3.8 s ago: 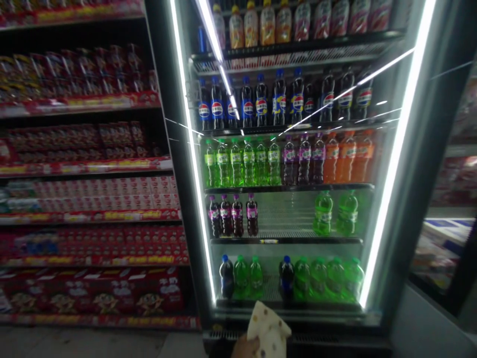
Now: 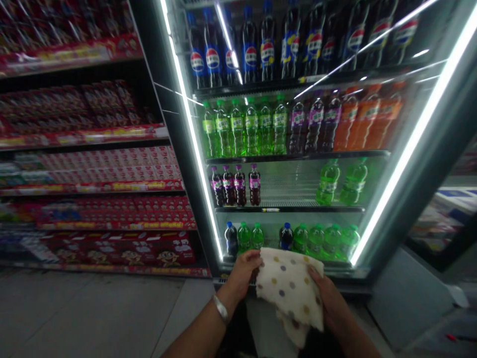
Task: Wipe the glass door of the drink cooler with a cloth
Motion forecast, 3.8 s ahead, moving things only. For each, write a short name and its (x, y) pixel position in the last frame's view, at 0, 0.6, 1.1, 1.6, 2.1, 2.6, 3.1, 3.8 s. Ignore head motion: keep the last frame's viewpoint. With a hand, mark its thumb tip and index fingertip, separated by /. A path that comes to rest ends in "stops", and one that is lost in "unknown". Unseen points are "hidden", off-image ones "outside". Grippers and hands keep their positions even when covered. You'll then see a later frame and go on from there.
cream polka-dot cloth: (291, 289) (297, 285) (290, 279) (289, 279) (295, 302) (286, 290) (300, 287) (287, 282)
left hand: (265, 261)/(264, 256) (284, 279)/(284, 267) (280, 273)/(282, 261) (264, 264)/(270, 266) (279, 284)/(284, 285) (275, 275)/(282, 273) (275, 277)/(282, 272) (292, 287)/(287, 267)
right hand: (304, 265)/(296, 267) (303, 264)/(294, 264) (288, 282)/(287, 262) (309, 271)/(309, 264) (306, 272)/(307, 273) (291, 286)/(292, 281) (308, 270)/(304, 270) (293, 271)/(291, 262)

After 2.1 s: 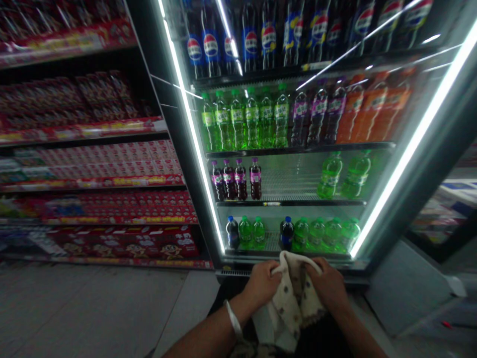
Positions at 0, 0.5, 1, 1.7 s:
cream polka-dot cloth: (295, 292) (287, 282) (301, 278) (288, 274)
left hand: (279, 275)/(285, 276) (276, 267)/(283, 265) (276, 269)/(282, 265) (292, 278)/(287, 260)
right hand: (307, 264)/(307, 265) (292, 277)/(293, 273) (308, 262)/(305, 262) (294, 264)/(292, 255)

